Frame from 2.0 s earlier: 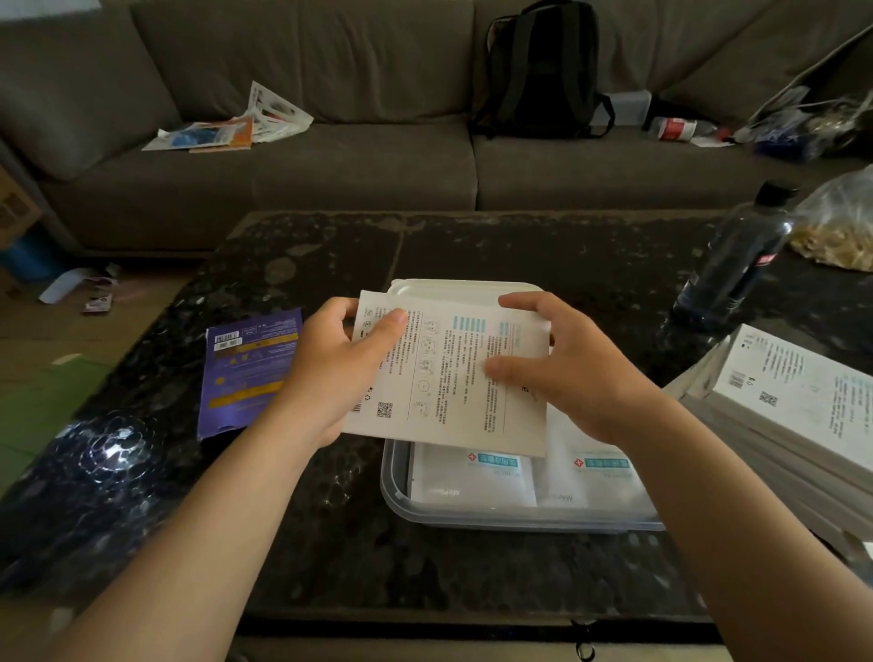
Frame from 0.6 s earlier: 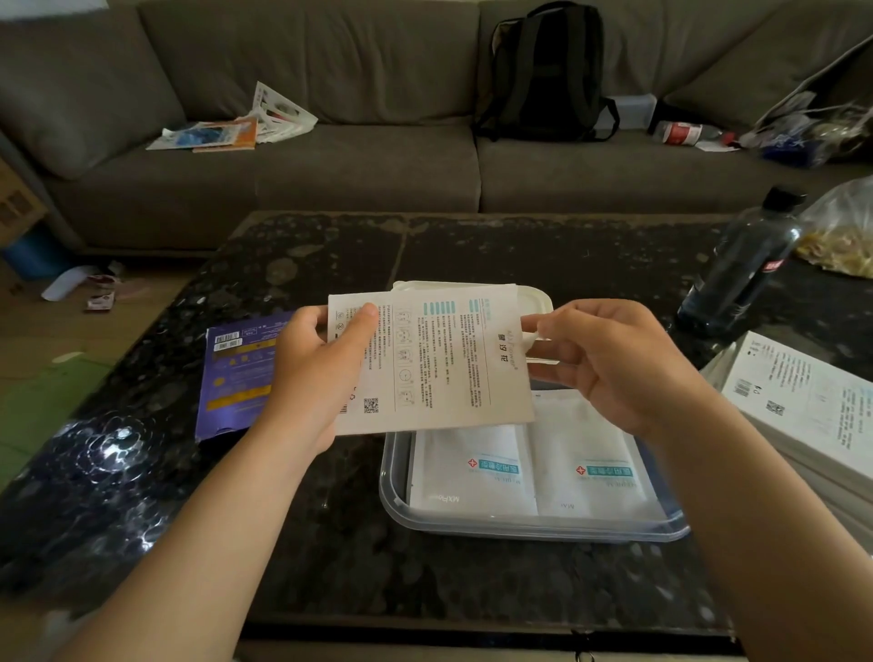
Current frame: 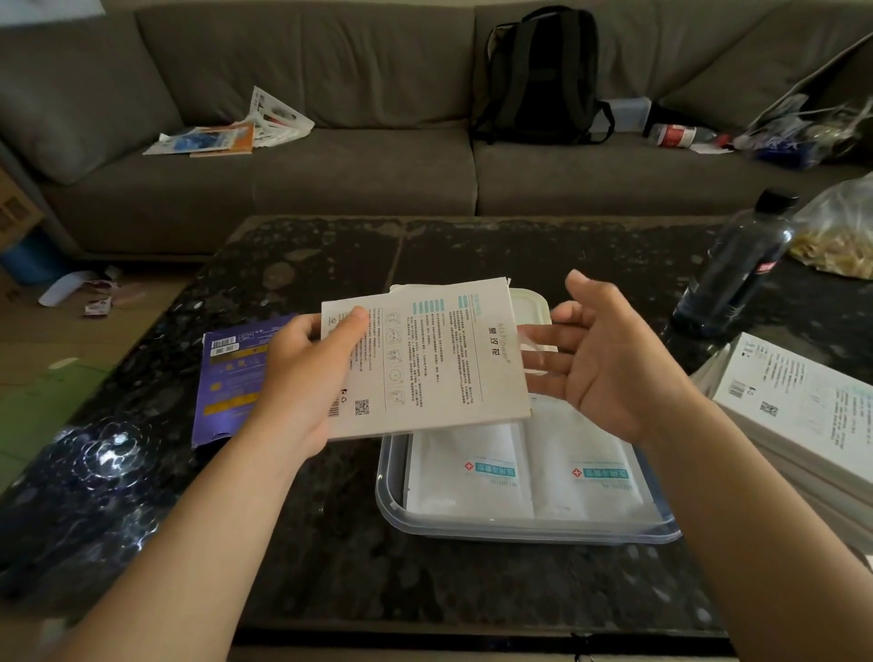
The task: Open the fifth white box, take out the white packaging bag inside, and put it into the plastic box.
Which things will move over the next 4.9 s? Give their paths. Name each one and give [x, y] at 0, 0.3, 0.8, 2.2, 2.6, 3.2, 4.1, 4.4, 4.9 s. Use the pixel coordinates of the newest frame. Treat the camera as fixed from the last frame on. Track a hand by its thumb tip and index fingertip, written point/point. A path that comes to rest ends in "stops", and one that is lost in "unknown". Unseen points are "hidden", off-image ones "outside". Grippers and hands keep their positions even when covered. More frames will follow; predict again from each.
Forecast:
white printed cardboard box: [424, 359] [428, 365] [425, 362] [421, 360] [401, 386] [399, 385] [389, 383] [387, 382] [355, 367]
white packaging bag: hidden hidden hidden hidden hidden hidden [499, 357] [499, 350] [517, 313]
left hand: [359, 304]/[357, 316] [367, 307]/[363, 313] [360, 305]/[364, 314] [478, 436]/[436, 267] [469, 463]/[458, 295] [466, 457]/[461, 295] [454, 447]/[448, 295] [450, 446]/[444, 293] [429, 424]/[397, 275]
right hand: [551, 281]/[543, 322] [501, 330]/[508, 337] [535, 326]/[508, 328] [490, 352]/[489, 348] [467, 355]/[461, 353] [465, 372]/[465, 365] [486, 333]/[481, 345] [497, 319]/[494, 332] [577, 274]/[571, 284]

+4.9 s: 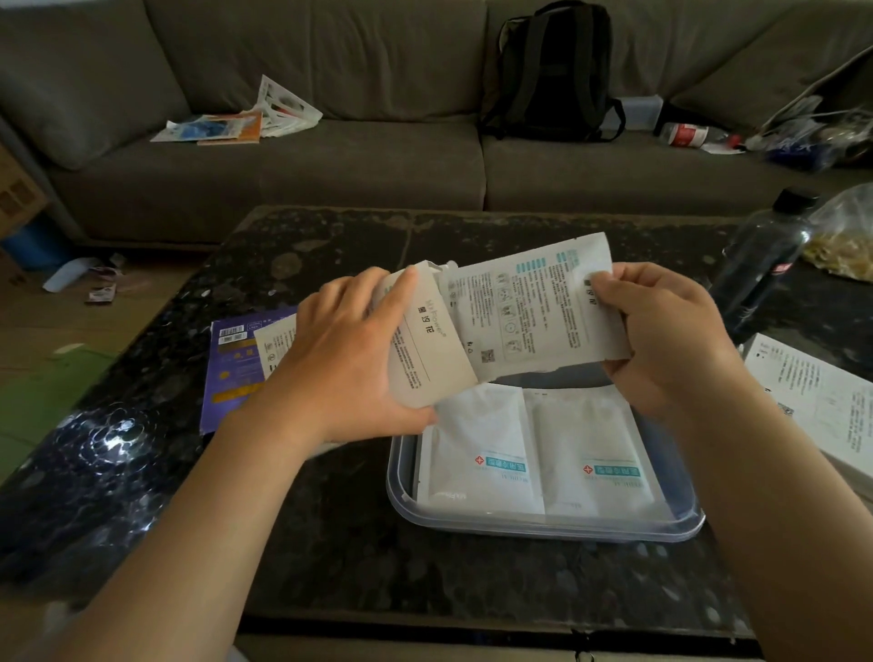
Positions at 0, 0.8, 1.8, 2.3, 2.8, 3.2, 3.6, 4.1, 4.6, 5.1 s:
white printed cardboard box: [368, 358] [352, 355] [351, 354] [357, 357] [360, 362] [362, 361] [361, 361] [366, 360] [371, 365] [377, 369]
white packaging bag: [533, 307] [562, 340] [497, 445] [495, 445] [499, 444] [513, 385] [494, 412] [558, 420] [584, 444] [584, 446]
left hand: [442, 417]/[412, 266] [425, 395]/[372, 261] [425, 388]/[372, 258] [430, 393]/[379, 261] [433, 397]/[385, 266] [432, 397]/[384, 267] [432, 397]/[384, 264] [437, 394]/[387, 263] [444, 397]/[395, 267] [455, 413]/[408, 274]
right hand: [596, 269]/[589, 279] [605, 309]/[607, 315] [490, 471]/[473, 395] [482, 483]/[469, 395] [471, 485]/[471, 390] [518, 404]/[512, 405] [488, 427]/[472, 400] [554, 425]/[559, 425] [526, 494]/[522, 391] [531, 495]/[530, 395]

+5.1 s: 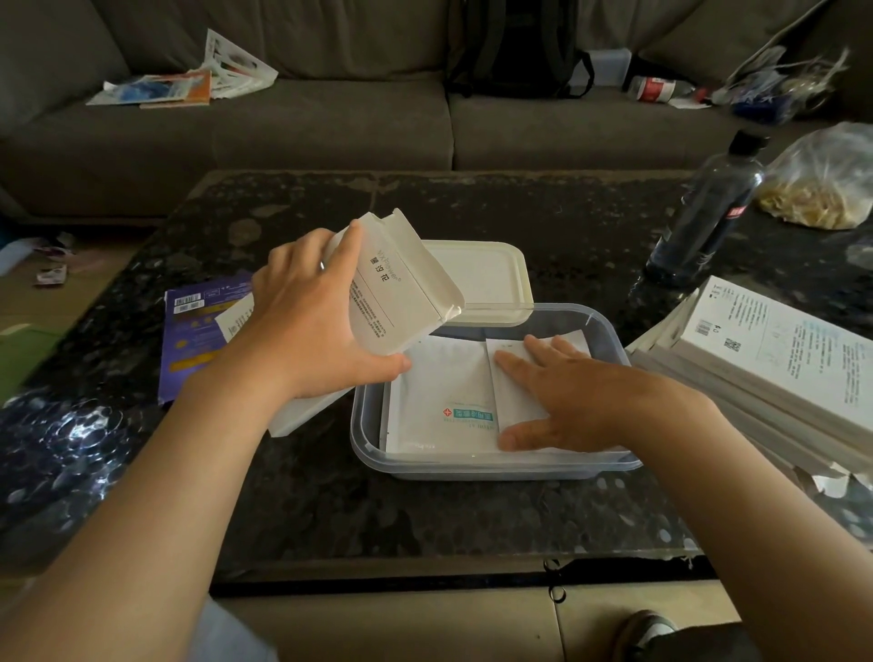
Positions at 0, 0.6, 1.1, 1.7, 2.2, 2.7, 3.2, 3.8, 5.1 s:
white printed cardboard box: [336, 324] [360, 325] [364, 325] [365, 326] [327, 321] [301, 316] [295, 310] [299, 312] [326, 307]
white packaging bag: hidden hidden hidden [474, 312] [470, 288] [523, 260] [497, 291] [437, 389] [445, 399]
left hand: [416, 363]/[363, 226] [430, 398]/[421, 233] [428, 399]/[427, 242] [428, 396]/[427, 242] [402, 385]/[386, 237] [380, 367]/[341, 223] [379, 344]/[318, 207] [379, 347]/[319, 210] [405, 361]/[361, 216]
right hand: [496, 439]/[495, 346] [474, 296]/[461, 284] [446, 301]/[435, 294] [446, 303]/[465, 304] [469, 283]/[458, 263] [543, 258]/[533, 216] [528, 295]/[497, 272] [417, 435]/[410, 368] [512, 275]/[471, 258]

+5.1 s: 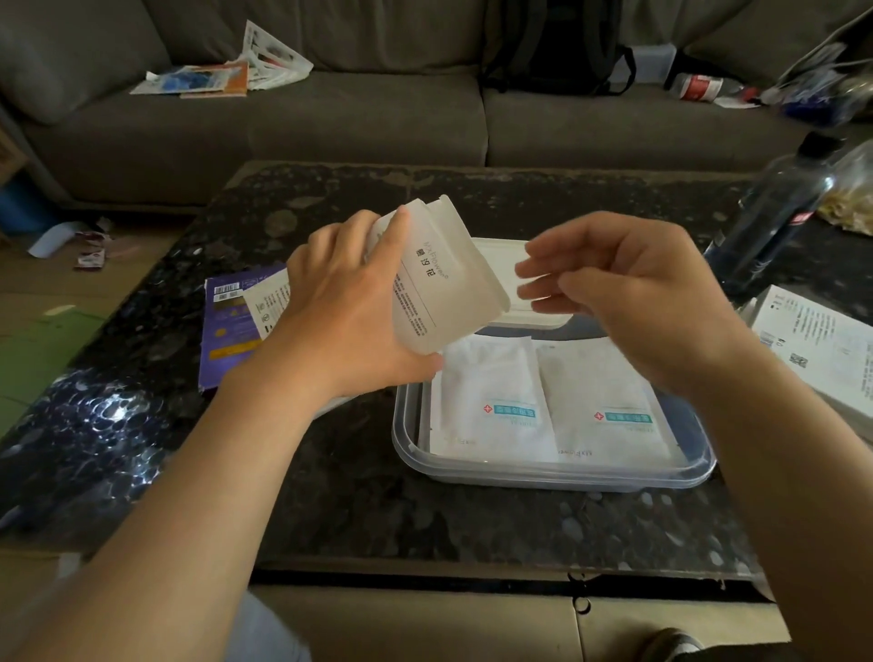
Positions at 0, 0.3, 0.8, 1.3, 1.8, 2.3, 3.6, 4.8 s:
white printed cardboard box: [372, 303] [398, 306] [421, 320] [429, 322] [425, 322] [401, 317] [380, 307] [385, 316]
white packaging bag: hidden hidden hidden hidden hidden [556, 304] [584, 401] [592, 399]
left hand: [450, 362]/[411, 211] [468, 378]/[448, 221] [487, 396]/[489, 235] [486, 405]/[504, 243] [491, 399]/[506, 242] [475, 387]/[479, 234] [458, 366]/[435, 217] [460, 375]/[442, 227]
right hand: [568, 277]/[527, 258] [541, 281]/[519, 248] [545, 291]/[525, 271] [529, 300]/[498, 302] [522, 301]/[527, 316] [545, 284]/[532, 270] [596, 427]/[526, 363] [537, 414]/[540, 347]

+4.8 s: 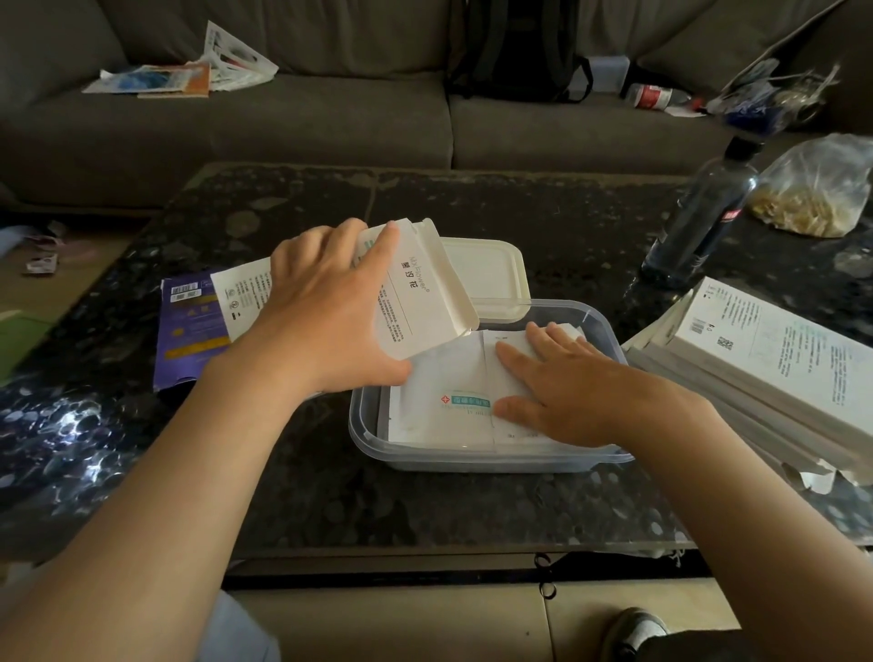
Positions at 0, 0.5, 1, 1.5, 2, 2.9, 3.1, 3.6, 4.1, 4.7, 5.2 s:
white printed cardboard box: [341, 308] [344, 309] [344, 309] [343, 309] [347, 310] [346, 311] [346, 310] [352, 309] [381, 315] [399, 316] [381, 312]
left hand: [416, 365]/[395, 222] [417, 367]/[399, 222] [419, 366]/[397, 221] [419, 367]/[397, 220] [421, 370]/[400, 220] [420, 369]/[401, 221] [420, 368]/[401, 220] [424, 372]/[411, 221] [447, 391]/[452, 231] [453, 396]/[471, 241] [445, 385]/[455, 227]
right hand: [492, 401]/[496, 338] [482, 409]/[494, 341] [478, 404]/[488, 342] [486, 400]/[492, 340] [487, 400]/[513, 350] [493, 386]/[505, 339] [488, 391]/[499, 343] [509, 315]/[496, 291] [504, 285]/[490, 264] [493, 301]/[479, 295] [511, 264]/[501, 280]

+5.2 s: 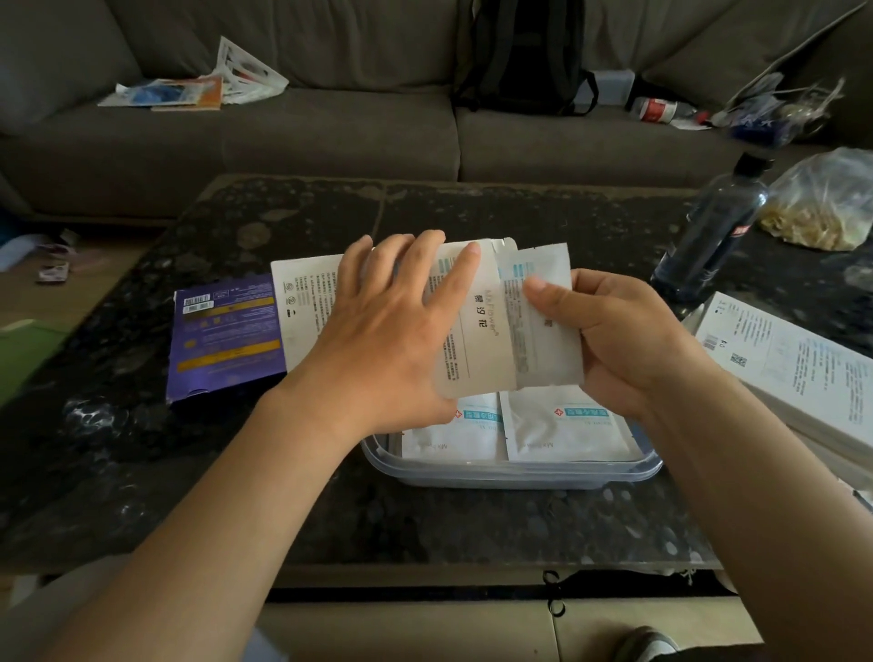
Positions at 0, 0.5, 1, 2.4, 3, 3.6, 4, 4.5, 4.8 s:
white printed cardboard box: [394, 328] [320, 303] [284, 302] [298, 306] [307, 310] [340, 308] [388, 310] [398, 321] [391, 317]
white packaging bag: [539, 317] [530, 266] [508, 303] [442, 395] [442, 397] [454, 403] stops
left hand: [458, 401]/[469, 244] [411, 369]/[388, 213] [378, 355]/[341, 208] [386, 354]/[342, 212] [388, 358]/[349, 216] [416, 372]/[388, 223] [450, 390]/[451, 229] [451, 403]/[468, 249] [446, 396]/[458, 239]
right hand: [525, 282]/[515, 296] [556, 270]/[553, 234] [545, 304]/[526, 304] [423, 431]/[414, 355] [404, 428]/[412, 347] [558, 277]/[520, 275] [498, 279]/[479, 270] [476, 308]/[455, 301] [472, 302]/[471, 296]

